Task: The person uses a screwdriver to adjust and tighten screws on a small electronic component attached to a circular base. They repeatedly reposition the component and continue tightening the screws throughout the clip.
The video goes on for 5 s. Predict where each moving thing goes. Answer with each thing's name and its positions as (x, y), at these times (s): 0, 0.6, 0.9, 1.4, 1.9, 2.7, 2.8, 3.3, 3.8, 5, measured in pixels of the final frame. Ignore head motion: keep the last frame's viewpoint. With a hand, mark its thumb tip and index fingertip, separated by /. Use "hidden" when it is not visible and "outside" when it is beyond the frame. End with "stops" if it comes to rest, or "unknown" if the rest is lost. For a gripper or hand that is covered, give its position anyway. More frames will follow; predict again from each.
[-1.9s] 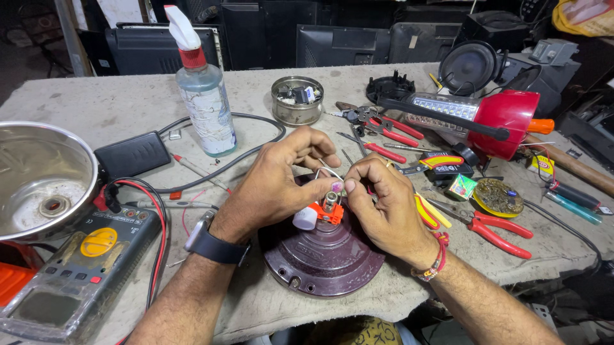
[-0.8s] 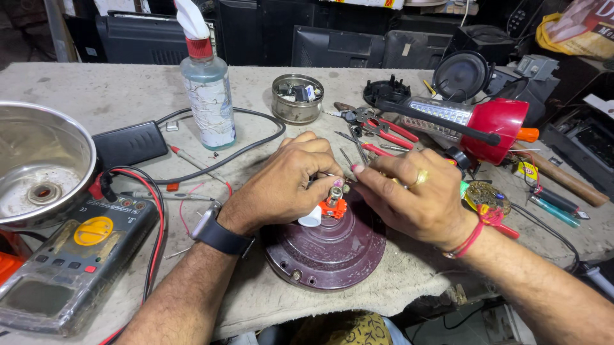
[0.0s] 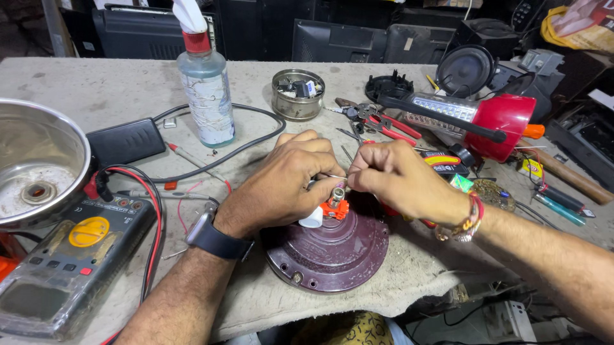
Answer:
right hand: (353, 181)/(357, 183) (359, 184)/(356, 169) (357, 186)/(358, 176) (361, 188)/(359, 172) (353, 185)/(350, 179) (353, 194)/(358, 175) (356, 193)/(366, 168) (362, 186)/(360, 177) (360, 190)/(359, 182) (355, 190)/(359, 180)

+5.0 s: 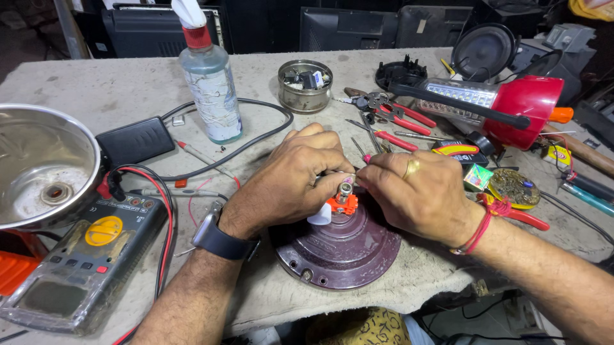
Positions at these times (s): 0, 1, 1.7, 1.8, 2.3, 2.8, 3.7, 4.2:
maroon round fan motor with orange connector and white capacitor: (336, 230) (341, 225) (341, 227) (343, 225) (348, 222) (341, 222) stops
translucent yellow screwdriver: hidden hidden hidden hidden (428, 181) (410, 176) (405, 261) (402, 256)
left hand: (351, 182)/(349, 178) (346, 203)/(316, 98) (329, 227)/(359, 173) (332, 224)/(364, 174) (334, 223)/(364, 170) (339, 225)/(353, 168) (360, 233)/(342, 172) (353, 232)/(340, 176)
right hand: (364, 185)/(368, 175) (371, 180)/(342, 173) (366, 218)/(355, 199) (373, 216)/(363, 195) (436, 170)/(436, 158) (410, 215)/(417, 187) (404, 269)/(419, 253) (397, 260)/(410, 243)

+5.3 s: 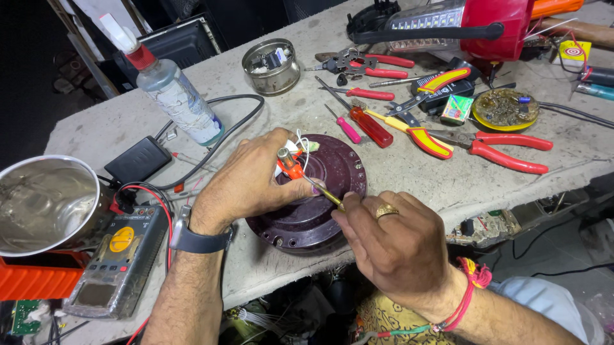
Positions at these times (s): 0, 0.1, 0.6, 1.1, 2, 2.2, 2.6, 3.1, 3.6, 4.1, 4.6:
translucent yellow screwdriver: (338, 202) (336, 200) (337, 197) (338, 196) (340, 202) (337, 197) (391, 151) (400, 156) (409, 161) (418, 166) (418, 166)
left hand: (311, 194)/(286, 149) (314, 193)/(290, 145) (312, 193)/(288, 148) (314, 194)/(289, 147) (319, 194)/(291, 147) (316, 195)/(292, 145) (313, 204)/(308, 129) (298, 197)/(304, 136) (306, 186)/(308, 143) (305, 190)/(310, 139) (303, 196)/(313, 135)
right hand: (339, 218)/(345, 198) (348, 223)/(343, 203) (342, 212)/(349, 198) (344, 204)/(357, 180) (333, 211)/(342, 183) (344, 212)/(347, 195) (396, 150)/(411, 136) (317, 179)/(305, 165) (322, 187)/(307, 169) (305, 179)/(308, 168) (312, 179)/(317, 162)

